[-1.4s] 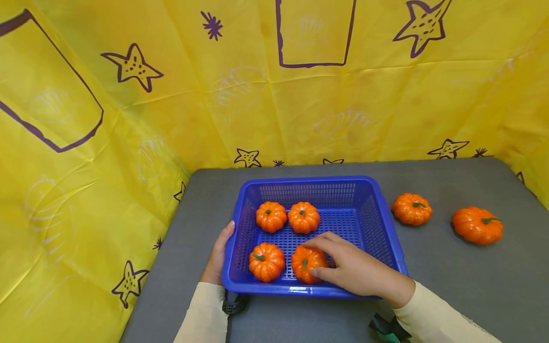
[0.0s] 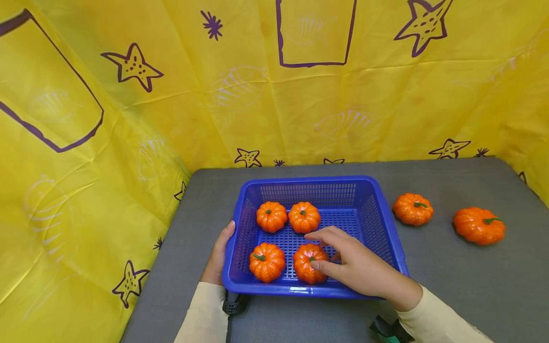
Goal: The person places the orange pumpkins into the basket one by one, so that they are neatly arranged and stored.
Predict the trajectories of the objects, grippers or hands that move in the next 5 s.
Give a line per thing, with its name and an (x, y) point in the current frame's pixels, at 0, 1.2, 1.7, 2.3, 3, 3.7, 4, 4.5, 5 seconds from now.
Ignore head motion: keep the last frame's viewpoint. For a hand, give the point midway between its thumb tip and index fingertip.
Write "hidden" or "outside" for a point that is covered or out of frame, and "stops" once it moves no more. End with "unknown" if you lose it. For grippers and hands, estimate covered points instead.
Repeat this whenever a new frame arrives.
right hand: (304, 253) (326, 239) (346, 231) (368, 223) (395, 211) (424, 199) (437, 196) (465, 191) (497, 192)

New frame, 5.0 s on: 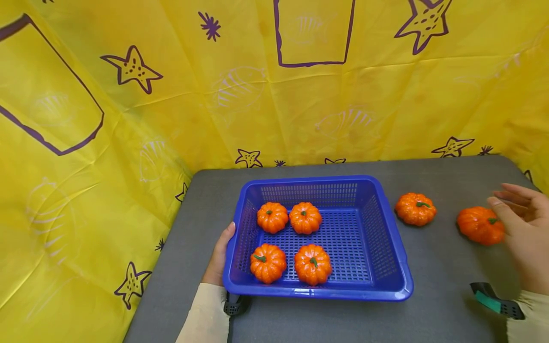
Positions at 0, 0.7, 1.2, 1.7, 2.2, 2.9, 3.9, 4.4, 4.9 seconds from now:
small orange pumpkin: (481, 225) (481, 225) (481, 225) (478, 225) (478, 223) (477, 218) (460, 209) (446, 208) (421, 211)
right hand: (501, 191) (504, 208) (492, 214) (482, 213) (480, 210) (482, 206) (464, 197) (449, 196) (427, 203)

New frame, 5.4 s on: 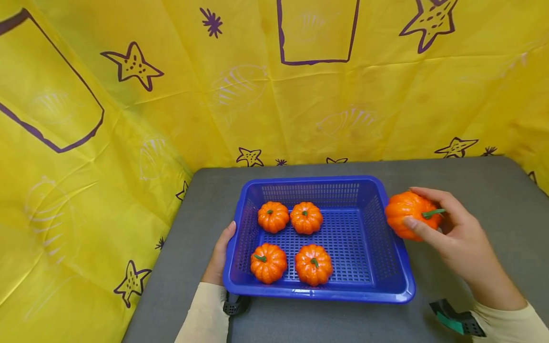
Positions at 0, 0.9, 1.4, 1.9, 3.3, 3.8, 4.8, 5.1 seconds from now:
small orange pumpkin: (413, 215) (376, 216) (357, 214) (346, 207) (341, 216) stops
right hand: (410, 207) (369, 211) (348, 209) (337, 201) (331, 219) (331, 212) (359, 185) (368, 182)

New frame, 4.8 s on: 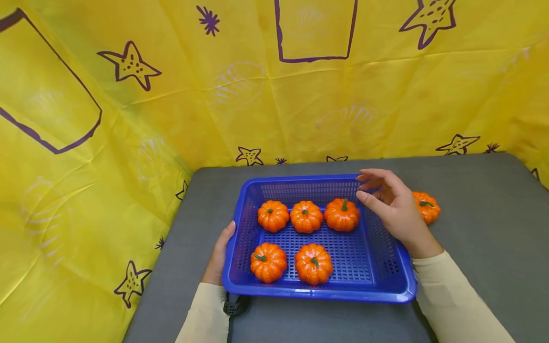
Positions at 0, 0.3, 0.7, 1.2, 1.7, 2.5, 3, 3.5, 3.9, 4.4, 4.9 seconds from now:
small orange pumpkin: (424, 207) (424, 207) (424, 207) (424, 207) (424, 207) (424, 207) (415, 208) (415, 207) (416, 206) (414, 203) (412, 197)
right hand: (359, 184) (368, 181) (382, 177) (400, 171) (408, 171) (407, 190) (407, 195) (409, 193) (409, 191) (408, 189) (408, 183)

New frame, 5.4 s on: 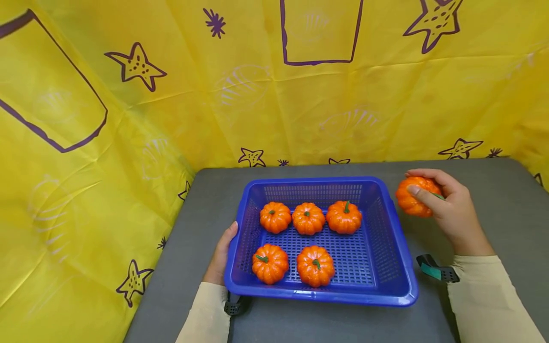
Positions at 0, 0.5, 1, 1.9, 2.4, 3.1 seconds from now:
small orange pumpkin: (419, 196) (400, 204) (383, 216) (364, 243) (359, 254) (361, 262)
right hand: (410, 180) (389, 190) (368, 207) (344, 241) (338, 253) (343, 266)

